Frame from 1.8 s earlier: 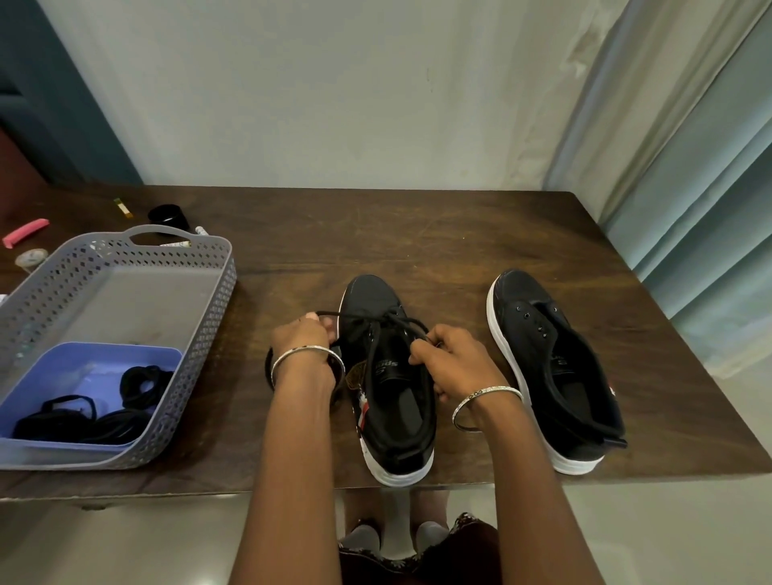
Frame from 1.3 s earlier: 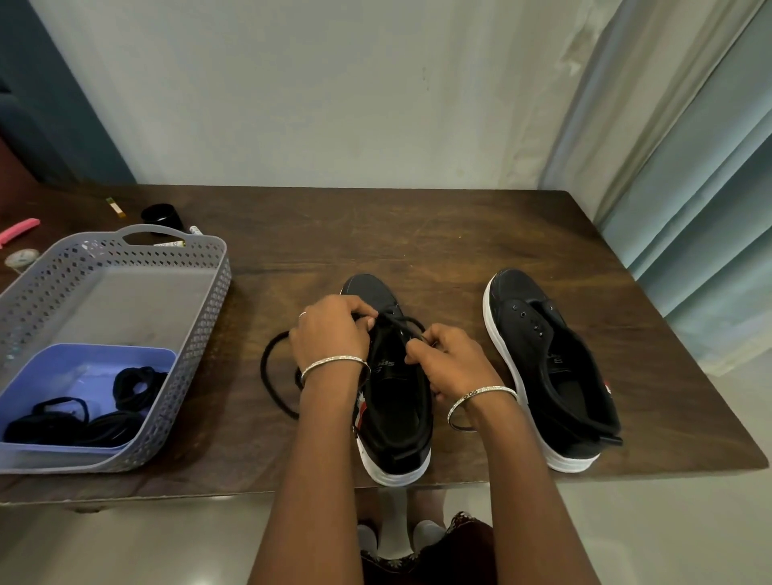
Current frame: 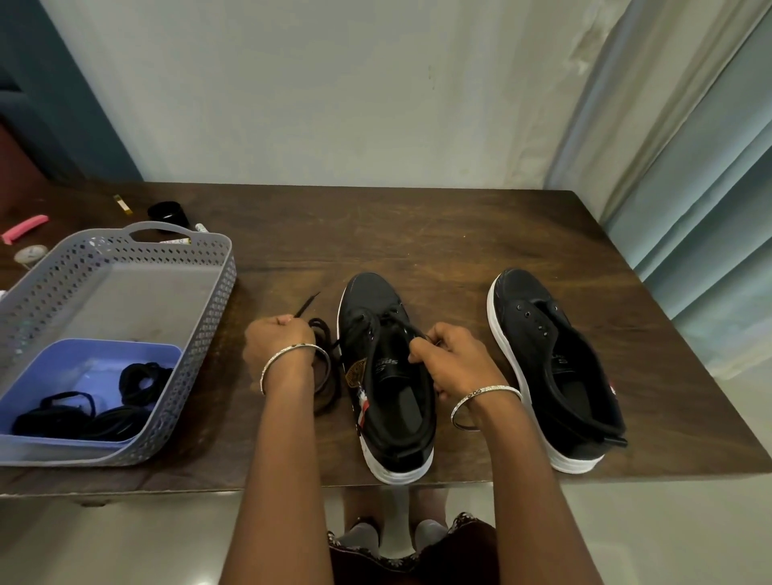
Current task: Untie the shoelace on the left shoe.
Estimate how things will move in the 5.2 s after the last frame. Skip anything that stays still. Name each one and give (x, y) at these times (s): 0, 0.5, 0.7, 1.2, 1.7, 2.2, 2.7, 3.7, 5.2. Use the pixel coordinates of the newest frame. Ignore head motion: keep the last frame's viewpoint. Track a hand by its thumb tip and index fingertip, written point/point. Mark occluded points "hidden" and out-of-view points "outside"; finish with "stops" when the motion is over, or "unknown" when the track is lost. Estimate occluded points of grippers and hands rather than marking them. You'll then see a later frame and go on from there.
black shoelace: (323, 344) (367, 325) (366, 324) (356, 326) (361, 318) (375, 319) (356, 322) (366, 321) (355, 316)
left hand: (288, 324)/(287, 316) (384, 329)/(359, 326) (355, 331)/(360, 339) (346, 333)/(349, 340) (343, 331)/(346, 338) (340, 329)/(344, 339) (339, 334)/(345, 346) (341, 337)/(337, 327) (342, 330)/(343, 333)
right hand: (409, 348)/(417, 356) (404, 298)/(411, 320) (391, 318)/(380, 298) (372, 315)/(374, 318) (371, 327)/(368, 304) (421, 320)/(413, 317) (376, 312)/(378, 317) (414, 323)/(408, 323) (388, 310)/(382, 310)

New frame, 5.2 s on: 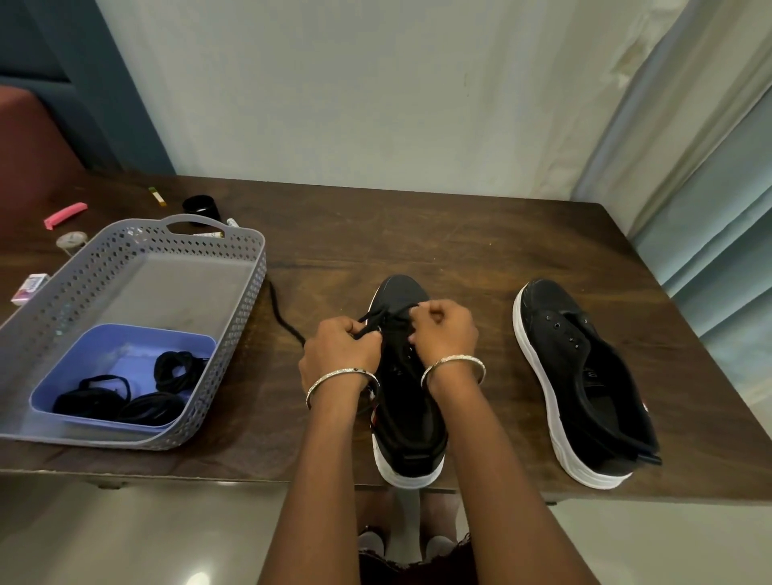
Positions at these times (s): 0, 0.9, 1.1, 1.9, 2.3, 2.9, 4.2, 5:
black shoelace: (386, 317) (390, 313) (382, 318) (392, 319) (442, 312) (404, 318) (462, 331) (465, 343)
left hand: (374, 330)/(374, 333) (374, 329)/(370, 335) (374, 329)/(371, 334) (407, 344)/(375, 344) (420, 352)/(375, 356) (417, 352)/(377, 356) (417, 354)/(375, 351) (428, 338)/(408, 338)
right hand: (417, 312)/(412, 312) (425, 301)/(424, 305) (469, 315)/(469, 310) (426, 317)/(429, 319) (505, 285)/(496, 291) (437, 316)/(438, 322) (498, 307)/(494, 312) (503, 296)/(495, 305)

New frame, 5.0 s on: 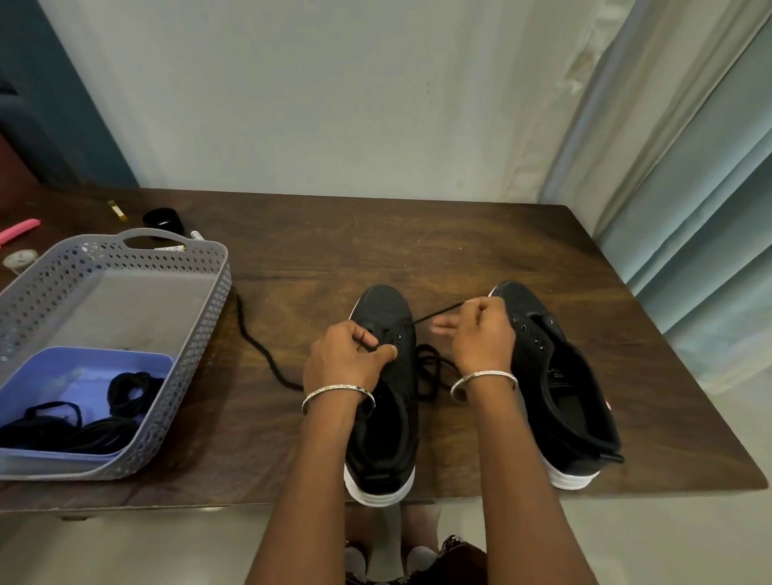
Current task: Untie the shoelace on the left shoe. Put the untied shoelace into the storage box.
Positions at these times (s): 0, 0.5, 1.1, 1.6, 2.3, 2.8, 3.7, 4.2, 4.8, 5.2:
black shoelace: (432, 350) (426, 356) (431, 349) (417, 343) (423, 349) (433, 354) (438, 348) (390, 332) (427, 567) hidden
left hand: (395, 346)/(375, 347) (393, 344)/(368, 355) (391, 344)/(364, 356) (393, 342)/(366, 357) (391, 344)/(366, 354) (390, 346)/(364, 358) (408, 319)/(407, 322) (388, 301)/(388, 292) outside unknown
right hand: (468, 301)/(460, 311) (417, 318)/(418, 317) (482, 305)/(472, 306) (413, 329)/(415, 336) (409, 330)/(415, 331) (471, 315)/(459, 309) (434, 288)/(433, 291) (392, 327)/(383, 351) (520, 452)/(451, 437) unknown

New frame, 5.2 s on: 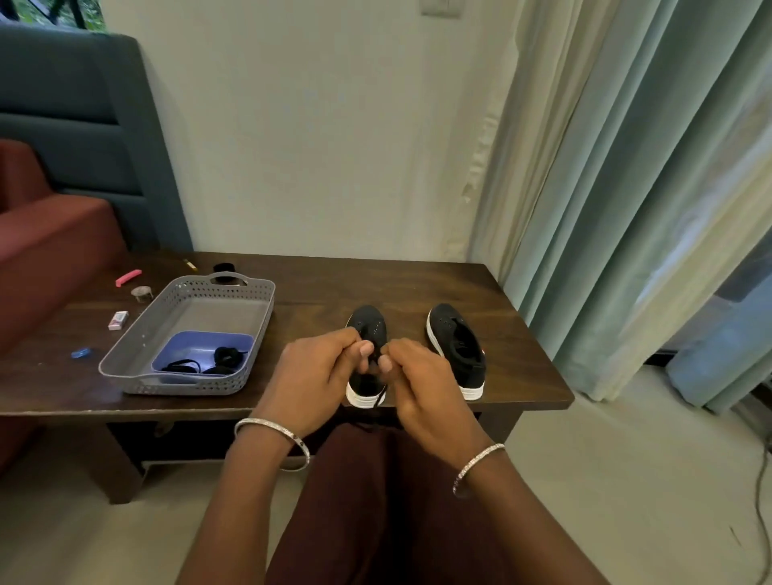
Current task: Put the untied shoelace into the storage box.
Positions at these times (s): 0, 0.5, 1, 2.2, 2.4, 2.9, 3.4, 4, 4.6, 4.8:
black shoelace: (375, 359) (418, 362) (416, 401) (447, 339) (431, 362) (458, 320) (491, 318) (414, 346) (358, 347) (372, 324)
left hand: (372, 341)/(364, 367) (399, 395)/(397, 418) (384, 372)/(383, 401) (434, 367)/(431, 392) (413, 325)/(411, 346) (455, 339)/(446, 368) (458, 351)/(448, 376) (387, 332)/(382, 359) (337, 329)/(333, 355) (360, 350)/(365, 364)
right hand: (383, 356)/(385, 375) (438, 335)/(416, 321) (437, 400)/(410, 432) (456, 306)/(443, 310) (443, 362)/(435, 382) (461, 308)/(449, 314) (506, 303)/(479, 294) (423, 321)/(395, 335) (364, 333)/(345, 360) (384, 313)/(362, 307)

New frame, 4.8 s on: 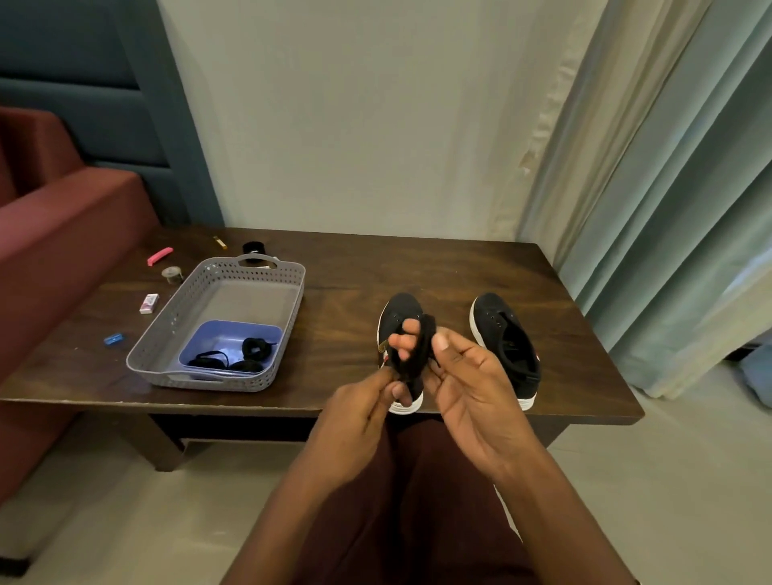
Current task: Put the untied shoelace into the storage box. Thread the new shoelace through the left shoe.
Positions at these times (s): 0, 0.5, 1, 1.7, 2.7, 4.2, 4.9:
black shoelace: (415, 347) (425, 382) (401, 404) (303, 349) (222, 331) hidden (222, 342)
flat black shoelace: (207, 361) (207, 361) (207, 361) (207, 361) (207, 361) (200, 361) (176, 278)
left hand: (400, 380)/(405, 391) (444, 405)/(416, 420) (388, 406)/(403, 381) (290, 346)/(303, 335) (216, 326)/(211, 326) (179, 347)/(181, 341) (177, 332)/(166, 308)
right hand: (431, 339)/(404, 328) (416, 420)/(410, 404) (393, 421)/(382, 413) (308, 349)/(299, 352) (225, 334)/(229, 336) (216, 361)/(214, 359) (192, 280)/(196, 278)

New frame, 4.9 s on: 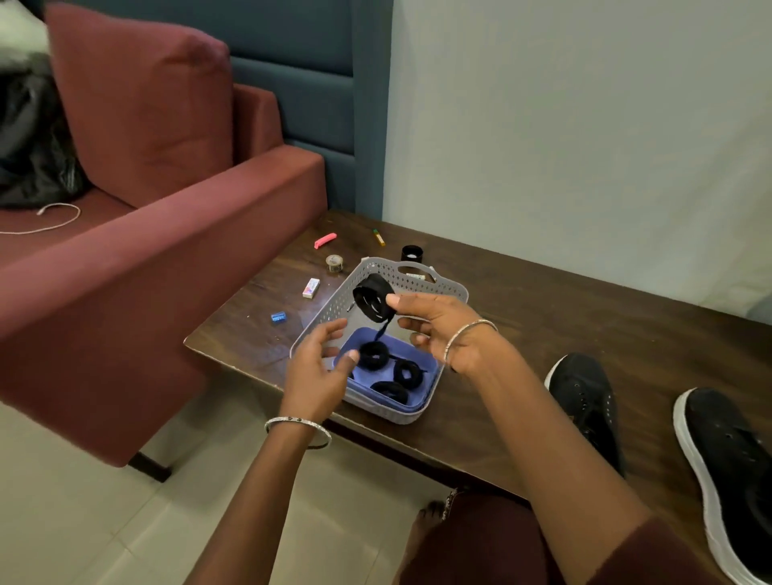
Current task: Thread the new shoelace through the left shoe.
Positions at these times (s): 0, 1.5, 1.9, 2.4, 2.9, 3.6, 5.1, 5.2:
flat black shoelace: (374, 298) outside outside outside outside outside (707, 518) (700, 517)
black sneaker with white sole: (586, 408) (586, 408) (586, 408) (586, 408) (586, 408) (586, 408) (582, 435) (585, 434)
left hand: (354, 351)/(349, 321) (530, 341)/(530, 376) (714, 345)/(721, 390) outside outside/(768, 438) (587, 339)/(588, 350) (568, 393)/(580, 383) (572, 389)/(582, 384)
right hand: (386, 302)/(389, 299) outside outside outside outside outside (597, 379)/(592, 378) (590, 379)/(587, 378)

